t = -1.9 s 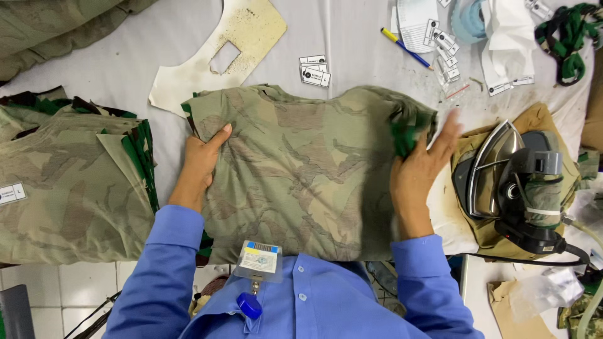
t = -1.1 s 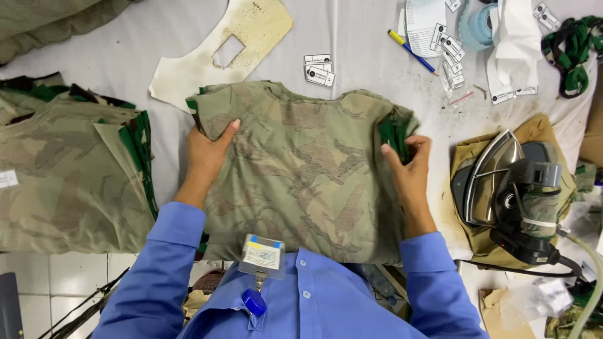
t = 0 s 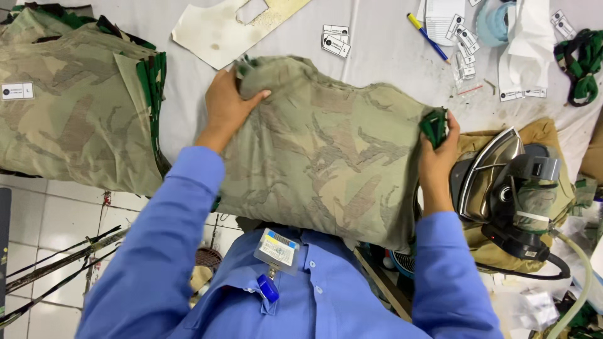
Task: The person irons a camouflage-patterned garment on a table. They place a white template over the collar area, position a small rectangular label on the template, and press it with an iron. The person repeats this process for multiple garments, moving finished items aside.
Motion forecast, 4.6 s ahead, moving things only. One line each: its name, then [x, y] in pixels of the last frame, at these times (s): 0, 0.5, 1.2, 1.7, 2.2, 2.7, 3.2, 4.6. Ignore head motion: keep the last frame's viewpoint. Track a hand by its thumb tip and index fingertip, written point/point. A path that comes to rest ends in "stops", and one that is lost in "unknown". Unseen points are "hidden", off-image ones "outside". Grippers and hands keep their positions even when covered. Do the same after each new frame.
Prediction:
stack of camouflage garment panels: [320, 155] [308, 151] [308, 148] [308, 147] [307, 177] [310, 186] stops
camouflage garment panel: hidden hidden hidden hidden hidden [322, 140] [329, 125] [327, 129]
left hand: [269, 92]/[244, 72] [207, 199]/[158, 188] [140, 180]/[128, 176] [285, 91]/[275, 58] [232, 170]/[232, 158] [233, 107]/[231, 102] [291, 100]/[294, 63] [296, 77]/[288, 60]
right hand: [427, 135]/[453, 113] [370, 127]/[384, 108] [333, 128]/[341, 106] [393, 126]/[404, 104] [379, 205]/[383, 198] [424, 143]/[425, 144] [423, 99]/[420, 92] [385, 133]/[389, 117]

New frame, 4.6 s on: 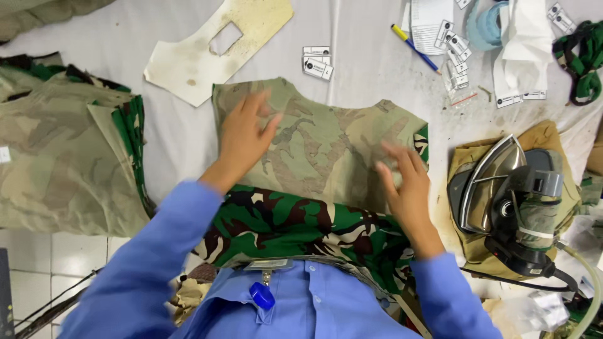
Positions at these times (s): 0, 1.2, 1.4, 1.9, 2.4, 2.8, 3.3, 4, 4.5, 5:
camouflage garment panel: [320, 151] [321, 179] stops
white collar template with window: [224, 39] [224, 39] [222, 41] [322, 144] [325, 128] stops
small white size label: hidden hidden hidden hidden hidden [315, 65] [317, 49] [389, 45] [371, 121] [325, 129]
left hand: [280, 113]/[270, 96] [261, 90]/[228, 52] [186, 88]/[144, 81] [261, 133]/[251, 119] [292, 120]/[291, 88] [314, 145]/[314, 107] stops
right hand: [378, 162]/[381, 146] [348, 134]/[373, 100] [348, 133]/[374, 99] [414, 131]/[392, 123] [390, 129]/[394, 139] [396, 127]/[416, 114] [324, 58]/[333, 46] [389, 57]/[395, 52] [373, 129]/[374, 130] [336, 132]/[342, 121]

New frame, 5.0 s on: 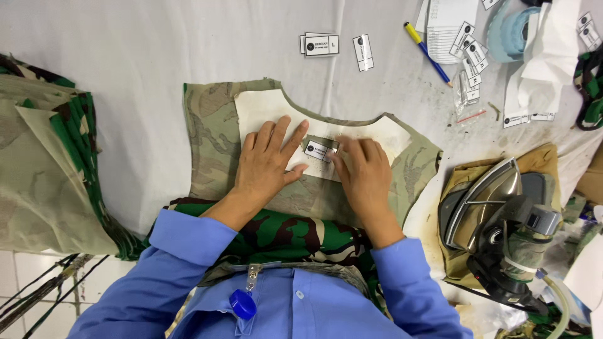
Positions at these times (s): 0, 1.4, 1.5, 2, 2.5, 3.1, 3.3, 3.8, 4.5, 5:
white collar template with window: [320, 147] [320, 147] [320, 147] [320, 147] [320, 147] [320, 147] [320, 147] [317, 154] [242, 19] [242, 19]
steam iron: [504, 228] [504, 228] [504, 228] [500, 227] [441, 212] [376, 181] [370, 181] [493, 229] [503, 222] [503, 222]
left hand: [304, 166]/[306, 124] [301, 169]/[314, 140] [301, 170]/[313, 142] [300, 172]/[312, 143] [301, 172]/[311, 144] [296, 171]/[304, 140] [281, 148]/[268, 112] [239, 112]/[238, 110] [216, 257]/[212, 254] [280, 186]/[264, 161]
right hand: [332, 153]/[340, 142] [329, 172]/[329, 150] [330, 174]/[329, 153] [534, 214]/[544, 234] [444, 206]/[453, 178] [352, 196]/[357, 165] [346, 194]/[353, 167] [535, 208]/[542, 219] [358, 270]/[362, 273] [356, 230]/[367, 216]

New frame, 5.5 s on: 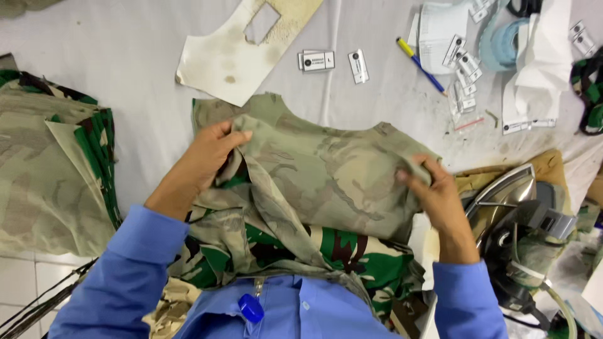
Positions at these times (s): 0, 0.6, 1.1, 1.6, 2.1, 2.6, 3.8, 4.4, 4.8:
camouflage garment panel: [320, 179] [318, 178] [307, 174] [310, 202] stops
white collar template with window: [253, 36] [253, 36] [253, 36] [253, 36] [259, 27] [318, 171] [317, 154] stops
small white size label: [358, 66] [358, 66] [358, 66] [358, 66] [358, 66] [358, 66] [358, 66] [384, 154] [365, 161]
left hand: [263, 130]/[253, 124] [183, 126]/[203, 83] [248, 150]/[237, 114] [243, 159]/[236, 111] [210, 52]/[188, 48] [261, 151]/[259, 134] [302, 173]/[304, 138] [299, 175]/[300, 138] [303, 174]/[305, 138]
right hand: [392, 177]/[401, 164] [432, 169]/[448, 150] [304, 182]/[314, 157] [266, 155]/[251, 139] [350, 169]/[345, 159] [386, 173]/[392, 178] [383, 86]/[390, 86] [387, 143]/[380, 144] [383, 163]/[373, 156]

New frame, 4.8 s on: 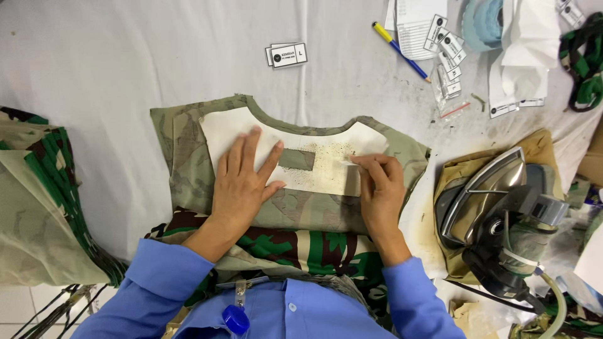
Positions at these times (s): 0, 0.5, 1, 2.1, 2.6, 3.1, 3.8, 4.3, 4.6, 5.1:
camouflage garment panel: hidden hidden hidden hidden hidden hidden hidden hidden [286, 230] [298, 194]
white collar template with window: [297, 158] [297, 158] [297, 158] [297, 158] [297, 158] [297, 158] [297, 158] [264, 85] [209, 34] [209, 34]
steam iron: [499, 215] [499, 215] [499, 215] [499, 215] [498, 214] [378, 201] [371, 210] [479, 213] [494, 212] [494, 212]
small white size label: [347, 163] [297, 158] [295, 159] [295, 162] [296, 160] [294, 164] [289, 167] stops
left hand: [283, 181]/[280, 144] [284, 181]/[277, 147] [284, 181]/[276, 148] [280, 184]/[283, 156] [279, 185]/[283, 154] [279, 186]/[283, 157] [221, 143]/[197, 120] [128, 134]/[113, 119] [217, 258]/[217, 242] [202, 155]/[204, 147]
right hand: [365, 164]/[354, 159] [312, 178]/[309, 161] [307, 183]/[303, 161] [311, 186]/[304, 167] [544, 205]/[549, 219] [379, 215]/[388, 174] [367, 213]/[368, 183] [463, 222]/[498, 208] [348, 239]/[346, 237] [375, 180]/[373, 174]

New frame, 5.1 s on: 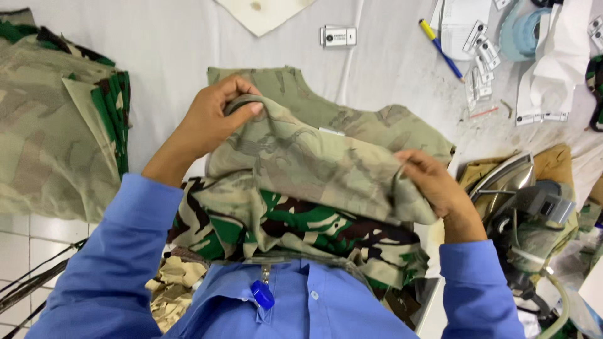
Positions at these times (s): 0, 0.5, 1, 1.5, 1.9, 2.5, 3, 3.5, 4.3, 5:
camouflage garment panel: [325, 169] [327, 150] [321, 183] stops
white collar template with window: [264, 13] [264, 13] [270, 7] [341, 153] [330, 139] stops
small white size label: [340, 37] [340, 37] [340, 37] [340, 37] [340, 37] [340, 37] [340, 37] [336, 42] [378, 64] [327, 135]
left hand: [255, 107]/[258, 101] [299, 130]/[310, 96] [247, 4]/outside [265, 114]/[260, 107] [274, 104]/[274, 84] [310, 151]/[314, 113] stops
right hand: [402, 163]/[400, 158] [388, 131]/[403, 105] [366, 152]/[385, 117] [443, 153]/[420, 135] [386, 145]/[397, 163] [394, 147]/[401, 133] [394, 101]/[395, 89] [338, 40]/[345, 33] [385, 64]/[390, 56] [340, 138]/[339, 133]

